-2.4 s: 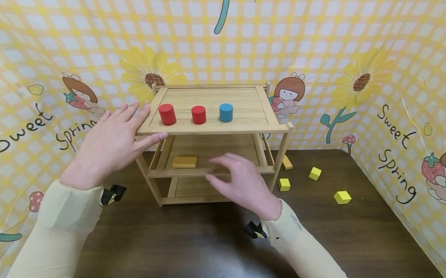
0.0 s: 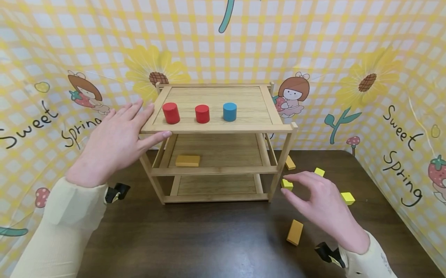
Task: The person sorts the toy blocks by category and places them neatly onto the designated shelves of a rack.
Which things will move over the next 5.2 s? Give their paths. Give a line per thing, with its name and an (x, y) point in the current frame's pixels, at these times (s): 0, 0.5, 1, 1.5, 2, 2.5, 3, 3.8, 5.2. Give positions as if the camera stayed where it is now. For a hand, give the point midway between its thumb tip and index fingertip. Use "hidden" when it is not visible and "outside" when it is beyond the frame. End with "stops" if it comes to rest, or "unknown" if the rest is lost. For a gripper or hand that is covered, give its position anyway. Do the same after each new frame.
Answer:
orange rectangular block: (295, 232) (295, 232) (295, 232) (295, 232) (295, 233) (291, 230) (289, 228) (283, 217) (264, 204)
right hand: (275, 184) (281, 191) (283, 209) (290, 222) (289, 225) (289, 227) (288, 225) (281, 216) (263, 203)

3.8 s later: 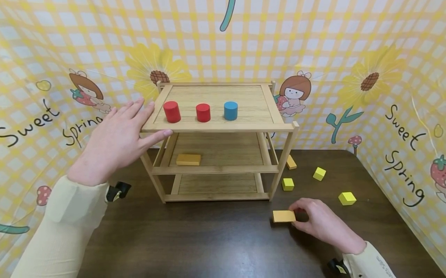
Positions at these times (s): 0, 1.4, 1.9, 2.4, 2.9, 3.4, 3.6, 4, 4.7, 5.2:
orange rectangular block: (284, 216) (264, 203) (262, 202) (259, 200) (255, 197) (251, 190) (251, 188) (247, 183) (233, 170) (223, 163)
right hand: (282, 215) (264, 203) (262, 201) (258, 199) (255, 197) (253, 191) (253, 189) (249, 184) (234, 171) (226, 162)

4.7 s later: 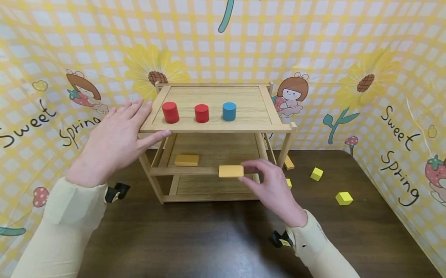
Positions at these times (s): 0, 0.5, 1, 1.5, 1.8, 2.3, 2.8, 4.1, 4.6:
orange rectangular block: (231, 171) (222, 163) (218, 159) stops
right hand: (233, 172) (224, 163) (220, 158) (220, 158) (224, 159) (236, 163) (267, 157) (302, 147) (294, 152)

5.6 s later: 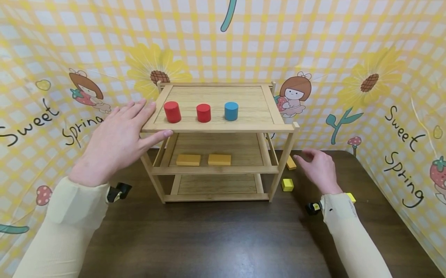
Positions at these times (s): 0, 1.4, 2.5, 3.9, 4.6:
orange rectangular block: (291, 163) (290, 161) (289, 162) (294, 158) (297, 154)
right hand: (290, 153) (282, 167) (282, 164) (289, 160) (293, 157)

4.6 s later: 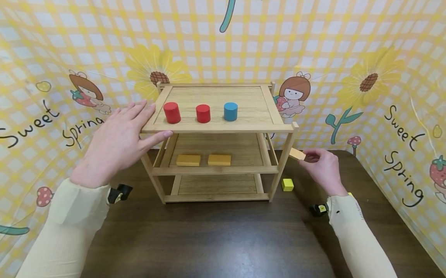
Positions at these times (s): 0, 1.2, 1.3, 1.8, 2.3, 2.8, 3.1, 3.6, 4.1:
orange rectangular block: (297, 154) (306, 150) (307, 149) (313, 150) (317, 150) (319, 150) (315, 152) (305, 155) (286, 162)
right hand: (293, 156) (303, 153) (304, 153) (309, 153) (314, 154) (318, 154) (314, 156) (306, 159) (287, 164)

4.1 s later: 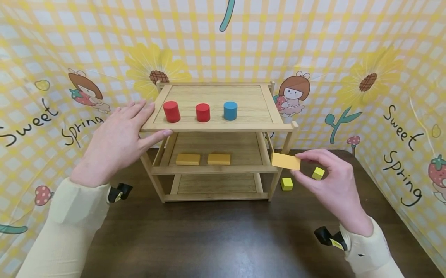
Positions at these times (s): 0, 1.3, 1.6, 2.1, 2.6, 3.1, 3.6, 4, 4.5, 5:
orange rectangular block: (286, 161) (251, 164) (249, 161) stops
right hand: (286, 164) (250, 166) (248, 163) (248, 157) (256, 155) (284, 139) (291, 141) (288, 157) (284, 171) (281, 182)

